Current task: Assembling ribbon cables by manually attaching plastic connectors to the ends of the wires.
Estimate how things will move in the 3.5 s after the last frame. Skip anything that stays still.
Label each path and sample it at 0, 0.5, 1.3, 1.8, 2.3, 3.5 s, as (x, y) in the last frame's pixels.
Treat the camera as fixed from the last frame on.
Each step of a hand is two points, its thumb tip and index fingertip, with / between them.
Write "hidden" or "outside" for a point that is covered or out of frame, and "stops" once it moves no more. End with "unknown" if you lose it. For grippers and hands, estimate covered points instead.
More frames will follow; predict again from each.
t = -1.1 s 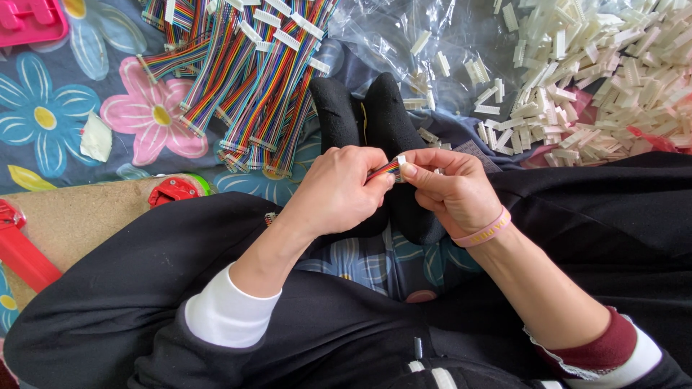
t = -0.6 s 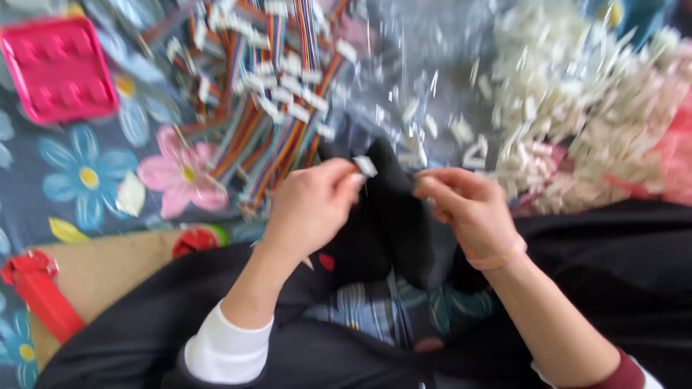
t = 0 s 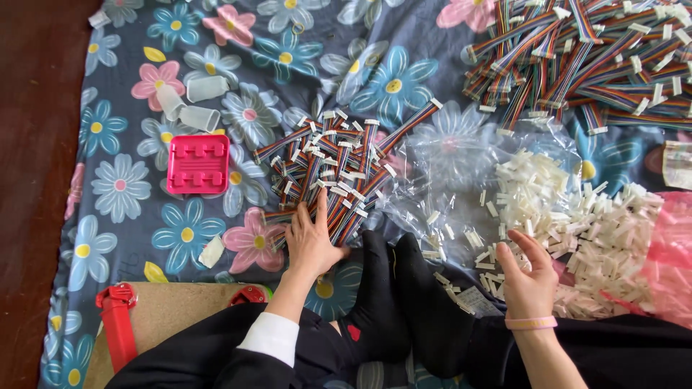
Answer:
bunch of rainbow ribbon cables: (330, 173) (345, 160) (335, 167) (361, 120) (587, 23) hidden
left hand: (350, 250)/(322, 189) (362, 193)/(333, 135) (311, 169)/(316, 170) (330, 176)/(336, 156) (560, 22)/(560, 4) (334, 141)/(322, 134)
right hand: (501, 244)/(509, 233) (518, 245)/(523, 234) (329, 194)/(364, 136) (388, 146)/(408, 101) (566, 42)/outside (443, 122)/(449, 113)

